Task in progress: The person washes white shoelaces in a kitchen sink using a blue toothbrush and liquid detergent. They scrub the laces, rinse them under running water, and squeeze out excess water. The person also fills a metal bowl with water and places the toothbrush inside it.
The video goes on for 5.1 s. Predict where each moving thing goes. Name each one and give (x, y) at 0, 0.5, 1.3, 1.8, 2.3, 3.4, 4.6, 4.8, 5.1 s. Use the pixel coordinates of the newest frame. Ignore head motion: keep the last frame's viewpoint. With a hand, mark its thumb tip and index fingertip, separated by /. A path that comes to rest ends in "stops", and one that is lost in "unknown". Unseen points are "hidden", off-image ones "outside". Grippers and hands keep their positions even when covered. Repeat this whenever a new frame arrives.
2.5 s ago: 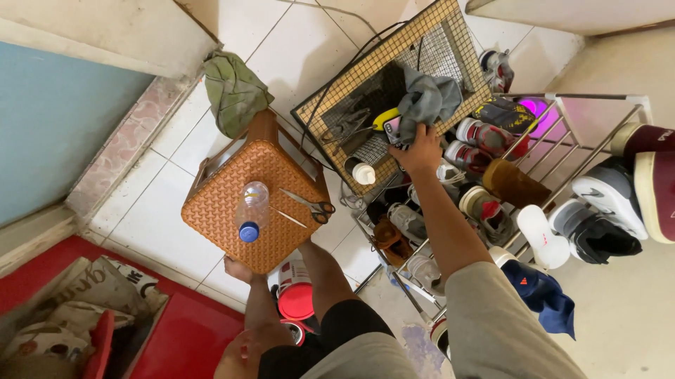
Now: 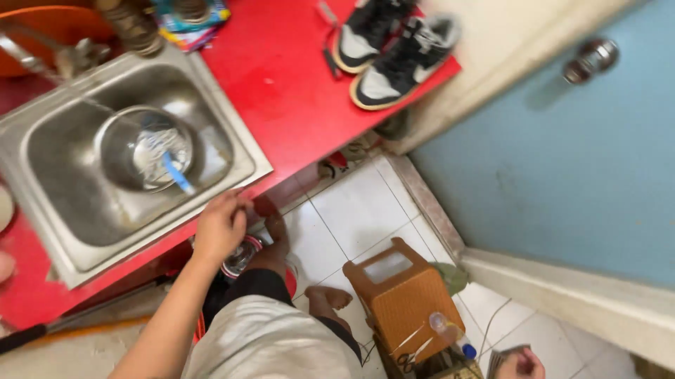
blue toothbrush-style scrub brush: (177, 174) (177, 174) (170, 147) (175, 116) (201, 106) (226, 81) (243, 76) (248, 73) (258, 73)
white shoelaces: (160, 151) (160, 151) (176, 159) (185, 152) (176, 147) (103, 168) (166, 191) (173, 190) (158, 178)
stainless steel bowl: (145, 149) (145, 149) (145, 149) (145, 149) (145, 149) (145, 149) (179, 129) (186, 125) (183, 119)
left hand: (237, 214)/(248, 207) (138, 101)/(144, 99) (168, 139)/(175, 151) (179, 139)/(185, 144) (171, 136)/(186, 145) (122, 172)/(108, 173) (179, 181)/(177, 183) (184, 176)/(183, 181) (175, 167)/(180, 173)
right hand: (513, 339)/(517, 328) (282, 192)/(279, 192) (173, 153)/(168, 140) (186, 124)/(176, 113) (204, 110)/(200, 104) (231, 87)/(228, 79) (249, 83)/(249, 78) (254, 81)/(254, 76) (264, 82)/(265, 77)

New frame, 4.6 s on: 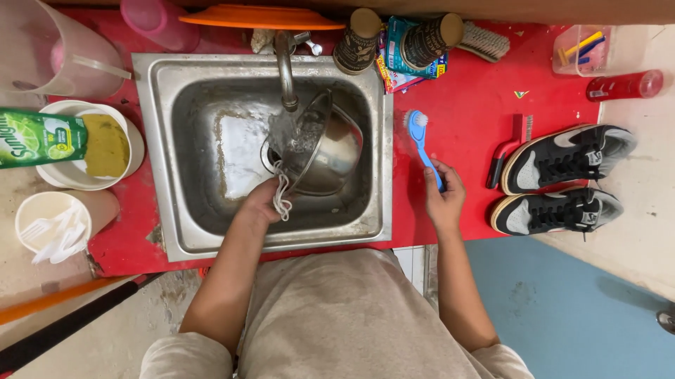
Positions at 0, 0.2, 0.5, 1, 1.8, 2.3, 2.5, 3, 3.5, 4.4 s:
blue toothbrush-style scrub brush: (425, 156) (432, 157) (439, 160) (468, 167) (458, 162) (459, 163) (452, 157) (447, 170) stops
white shoelaces: (281, 194) (289, 197) (289, 191) (338, 185) (393, 162) (318, 133) (304, 130) (327, 130) (329, 140) (317, 172)
stainless steel bowl: (324, 144) (334, 147) (342, 152) (389, 153) (450, 149) (443, 149) stops
green Sunlight detergent pouch: (38, 138) (38, 138) (38, 138) (38, 138) (38, 138) (38, 138) (38, 138) (38, 138) (46, 156) (331, 166)
left hand: (290, 181)/(289, 184) (299, 182)/(296, 186) (305, 182)/(303, 185) (339, 161)/(336, 170) (408, 140)/(389, 154) (303, 102)/(310, 111) (292, 104)/(304, 116) (323, 112)/(316, 108) (321, 102)/(331, 115) (309, 139)/(323, 146)
right hand: (428, 168)/(430, 162) (435, 171)/(436, 165) (440, 174)/(443, 168) (469, 181)/(474, 173) (464, 183)/(470, 173) (463, 179)/(469, 169) (456, 175)/(462, 164) (109, 180)/(58, 150) (60, 144)/(38, 140) (320, 157)/(329, 167)

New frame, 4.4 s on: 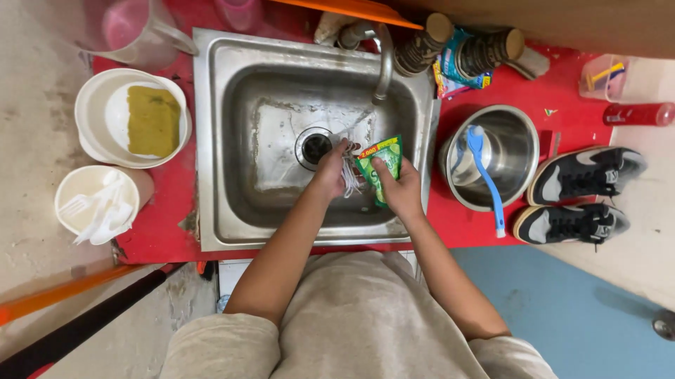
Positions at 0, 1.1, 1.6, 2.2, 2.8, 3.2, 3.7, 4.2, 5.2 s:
white shoelaces: (349, 171) (365, 166) (361, 164) (336, 153) (311, 142) (310, 164) (334, 163) (361, 162) (368, 151)
green Sunlight detergent pouch: (381, 165) (394, 164) (413, 163) (181, 118) (139, 112) (153, 128) stops
left hand: (346, 137)/(357, 145) (367, 134)/(377, 146) (371, 135)/(374, 139) (314, 121)/(310, 119) (291, 107)/(298, 121) (301, 125)/(306, 149) (358, 171)/(357, 166) (367, 133)/(382, 160) (366, 115)/(384, 135)
right hand: (373, 156)/(379, 166) (393, 154)/(392, 162) (410, 155)/(408, 160) (174, 123)/(167, 108) (168, 119)/(119, 85) (340, 143)/(329, 135) (360, 147)/(344, 150) (362, 127)/(357, 139) (364, 149)/(352, 135)

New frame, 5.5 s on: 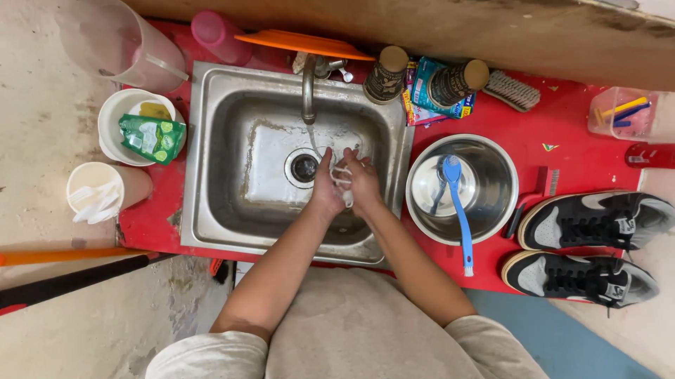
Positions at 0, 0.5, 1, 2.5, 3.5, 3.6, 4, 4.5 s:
white shoelaces: (343, 181) (338, 178) (334, 175) (345, 164) hidden hidden hidden (350, 171)
left hand: (328, 144)/(348, 163) (330, 151)/(350, 168) (318, 143)/(339, 156) (344, 147)/(362, 156) (342, 156)/(357, 161) (339, 152)/(355, 157) (344, 156)/(358, 159) (337, 161)/(352, 163)
right hand: (349, 147)/(343, 175) (339, 151)/(337, 141) (335, 139)/(339, 160) (347, 160)/(340, 155) (350, 157)/(353, 145) (345, 163)/(346, 150) (348, 156)/(352, 139) (359, 145)/(358, 133)

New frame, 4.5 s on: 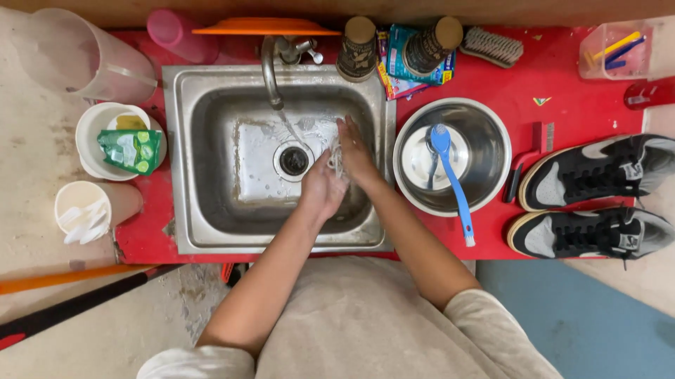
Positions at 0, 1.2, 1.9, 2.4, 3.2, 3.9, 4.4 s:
blue toothbrush-style scrub brush: (456, 184) (442, 173) (358, 187) (342, 186) (340, 180) (342, 165) (349, 156)
white shoelaces: (336, 161) (324, 181) (339, 166) (330, 168) (328, 159) (328, 168) (332, 164)
left hand: (322, 154)/(338, 153) (309, 141)/(324, 163) (316, 135)/(352, 144) (308, 139)/(331, 156) (318, 139)/(332, 151) (312, 139)/(327, 150) (319, 142)/(333, 159)
right hand: (341, 133)/(339, 121) (418, 160)/(429, 139) (364, 192)/(348, 171) (344, 198)/(333, 167) (342, 185)/(334, 152) (339, 178)/(330, 146) (346, 175)/(337, 141)

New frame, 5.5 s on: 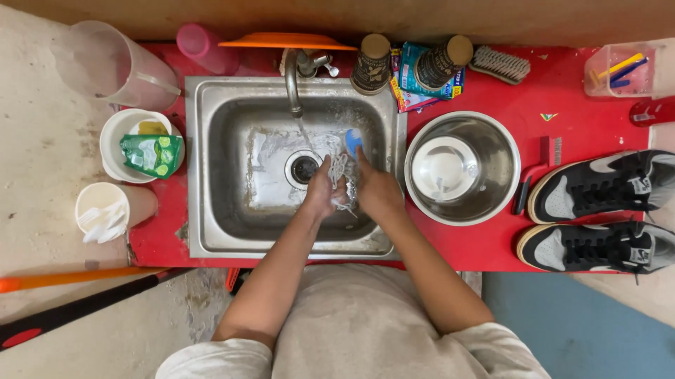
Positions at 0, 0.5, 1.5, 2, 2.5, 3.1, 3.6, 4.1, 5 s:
blue toothbrush-style scrub brush: (364, 171) (366, 186) (354, 178) (359, 180) (353, 196) (349, 184) (366, 171) (468, 190) (491, 178)
white shoelaces: (342, 179) (340, 183) (341, 167) (347, 173) (339, 169) (337, 170) (338, 164) (410, 149) (450, 158)
left hand: (327, 153)/(342, 169) (339, 160)/(341, 158) (331, 151)/(350, 144) (341, 154)/(357, 149) (332, 152)/(347, 148) (336, 148)/(347, 143) (326, 149)/(341, 147) (418, 148)/(414, 152) (447, 186)/(446, 154)
right hand: (362, 183)/(354, 150) (360, 176)/(361, 170) (352, 194)/(344, 161) (356, 186)/(345, 163) (357, 197)/(345, 169) (351, 193)/(343, 158) (364, 186)/(355, 146) (462, 185)/(461, 167) (484, 186)/(483, 161)

